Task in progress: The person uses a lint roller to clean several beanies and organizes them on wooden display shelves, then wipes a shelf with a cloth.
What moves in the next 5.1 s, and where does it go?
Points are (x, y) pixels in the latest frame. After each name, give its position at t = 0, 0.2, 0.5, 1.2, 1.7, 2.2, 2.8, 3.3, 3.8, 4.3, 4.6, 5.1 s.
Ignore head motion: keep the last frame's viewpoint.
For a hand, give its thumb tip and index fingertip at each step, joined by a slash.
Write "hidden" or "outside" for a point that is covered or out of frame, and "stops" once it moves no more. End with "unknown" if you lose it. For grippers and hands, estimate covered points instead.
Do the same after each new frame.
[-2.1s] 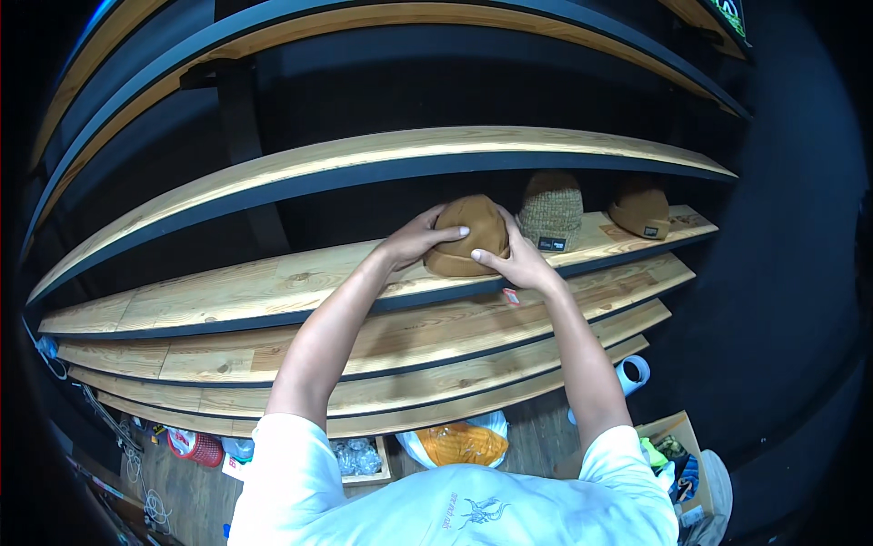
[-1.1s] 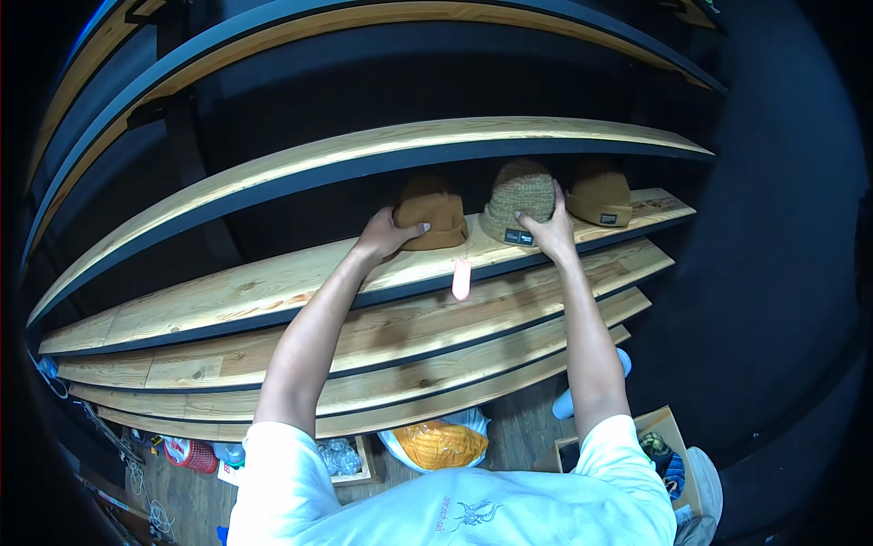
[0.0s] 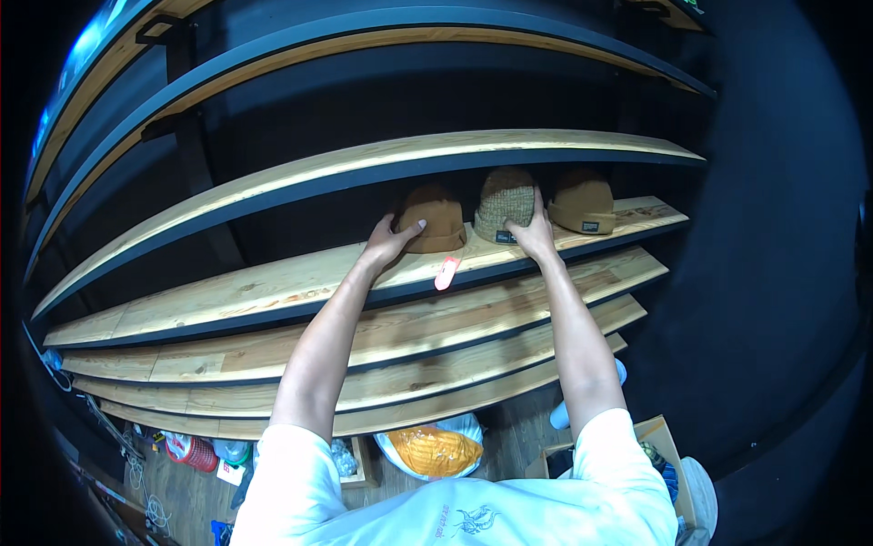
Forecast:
brown beanie with red tag: (432, 220) (429, 221) (452, 220) (485, 215) (500, 212) stops
khaki speckled knit beanie: (505, 206) (505, 206) (534, 218) (402, 237) (420, 220) (429, 217) stops
blue cloth: hidden hidden hidden hidden hidden hidden hidden (218, 532) (218, 532) (218, 532) (224, 533) (196, 533)
left hand: (420, 226)/(401, 216) (420, 233)/(401, 216) (444, 229)/(424, 212) (403, 242)/(377, 214) (426, 244)/(400, 214) (429, 243)/(403, 207) (416, 329)/(420, 303) (382, 448)/(384, 431) (283, 520)/(283, 512) outside/(239, 542) outside/(226, 544) (190, 526)/(192, 527)
right hand: (504, 223)/(538, 185) (509, 220)/(540, 188) (545, 231)/(567, 212) (474, 224)/(499, 201) (502, 232)/(527, 190) (509, 237)/(537, 193) (518, 349)/(543, 323) (446, 464)/(458, 444) (338, 511)/(338, 498) (296, 545)/(297, 536) outside/(294, 541) (285, 539)/(285, 531)

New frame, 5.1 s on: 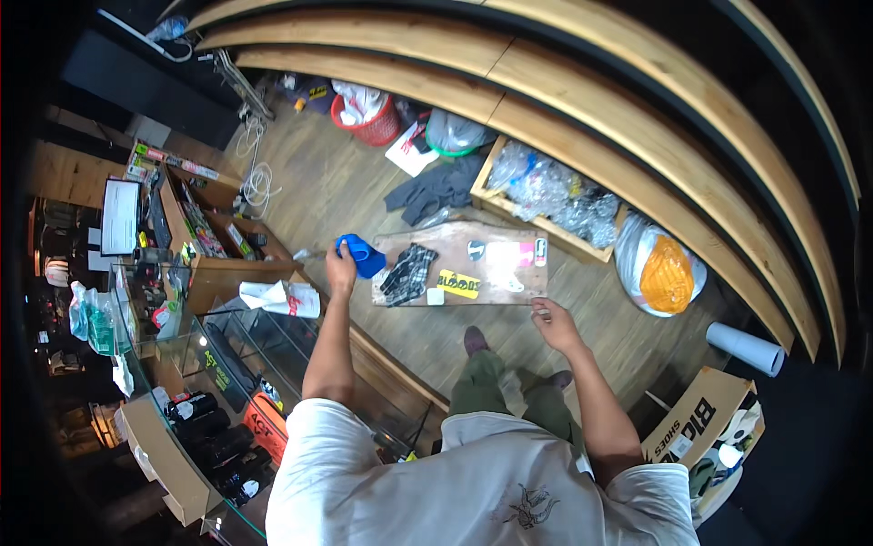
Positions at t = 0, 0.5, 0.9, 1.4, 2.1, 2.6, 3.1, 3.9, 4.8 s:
blue cloth: (362, 254) (664, 367) (776, 386) (776, 355) (794, 315) (775, 286) (799, 327) (772, 271) (736, 220)
left hand: (353, 240)/(351, 239) (669, 343)/(671, 337) (760, 383)/(777, 345) (783, 327)/(779, 326) (776, 279)/(778, 266) (774, 276)/(777, 259) (777, 278)/(778, 261) (682, 213)/(692, 190) (631, 193)/(645, 168)
right hand: (536, 317)/(537, 302) (682, 337)/(657, 324) (773, 390)/(770, 370) (772, 349)/(776, 339) (787, 304)/(794, 299) (773, 272)/(773, 262) (796, 310)/(799, 311) (762, 250)/(768, 250) (729, 211)/(737, 212)

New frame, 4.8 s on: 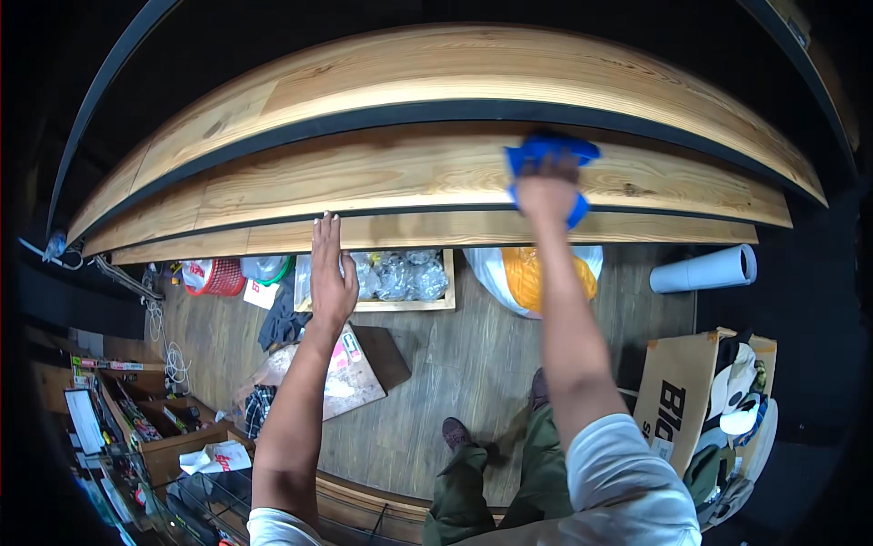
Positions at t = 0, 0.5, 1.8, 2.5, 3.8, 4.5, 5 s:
blue cloth: (552, 164) (452, 179) (304, 395) hidden hidden hidden hidden
dark green beanie: (704, 475) (704, 475) (704, 475) (704, 475) (699, 470) (726, 435) (730, 419)
lint roller brush: (722, 475) (722, 475) (722, 475) (722, 475) (722, 475) (708, 464) (757, 431)
left hand: (342, 254)/(337, 216) (294, 297)/(281, 266) (304, 388)/(290, 380) (676, 377)/(683, 357) (720, 460)/(713, 460) (739, 407)/(733, 415) (732, 398)/(737, 403)
right hand: (534, 162)/(554, 152) (436, 175)/(451, 163) (375, 377)/(378, 374) (691, 439)/(695, 431) (697, 480)/(700, 475) (699, 466)/(705, 465) (745, 434)/(761, 413)

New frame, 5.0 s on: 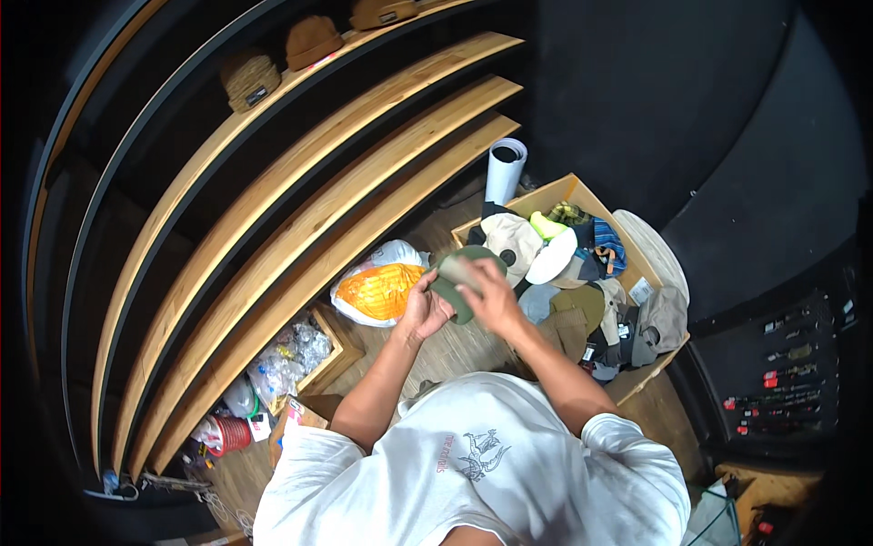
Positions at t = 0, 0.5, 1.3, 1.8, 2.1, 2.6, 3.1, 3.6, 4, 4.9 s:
dark green beanie: (464, 281) (414, 306) (322, 343) (333, 346) (335, 336) (349, 331) (342, 325) (354, 333) (331, 331) (344, 341)
lint roller brush: (461, 273) (418, 271) (287, 365) (330, 318) (358, 302) (346, 310) (373, 275) (348, 297) (368, 287) (343, 323)
left hand: (436, 270)/(460, 267) (387, 300)/(412, 288) (291, 341)/(313, 329) (304, 344)/(328, 335) (299, 340)/(328, 326) (321, 326)/(347, 314) (301, 326)/(330, 308) (325, 335)/(344, 321) (294, 339)/(326, 319) (313, 341)/(340, 327)
right hand: (470, 282)/(474, 256) (428, 287)/(430, 263) (324, 353)/(321, 330) (352, 327)/(352, 304) (377, 308)/(380, 287) (368, 316)/(368, 292) (393, 283)/(396, 258) (363, 306)/(367, 284) (387, 292)/(391, 268) (373, 324)/(373, 301)

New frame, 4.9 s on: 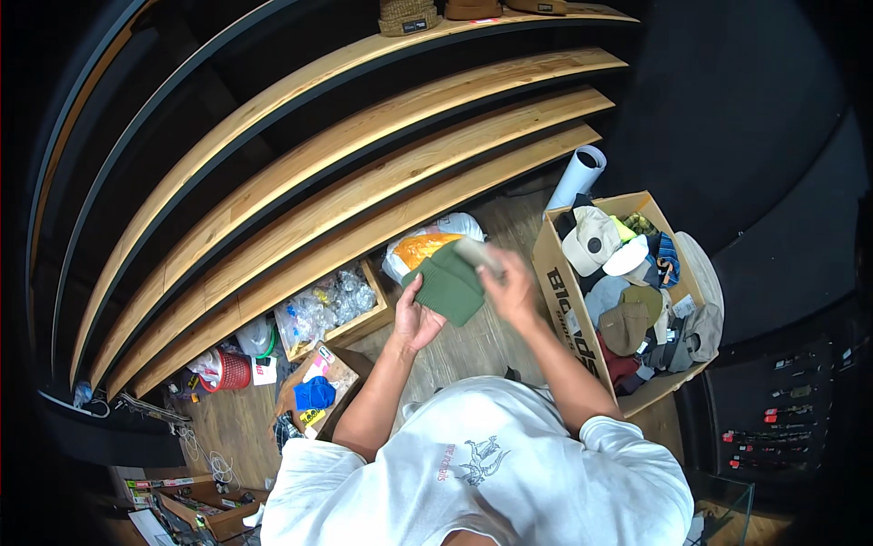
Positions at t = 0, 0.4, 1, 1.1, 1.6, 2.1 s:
lint roller brush: (479, 257) (508, 254) (503, 239) (496, 240) (468, 263) (483, 260)
left hand: (418, 276)/(447, 269) (412, 285)/(441, 277) (401, 279)/(432, 269) (399, 275)/(432, 267) (410, 278)/(438, 270) (415, 285)/(441, 278)
right hand: (490, 269)/(495, 248) (506, 266)/(513, 247) (506, 254)/(514, 235) (496, 257)/(504, 234) (471, 286)/(475, 261) (485, 276)/(491, 254)

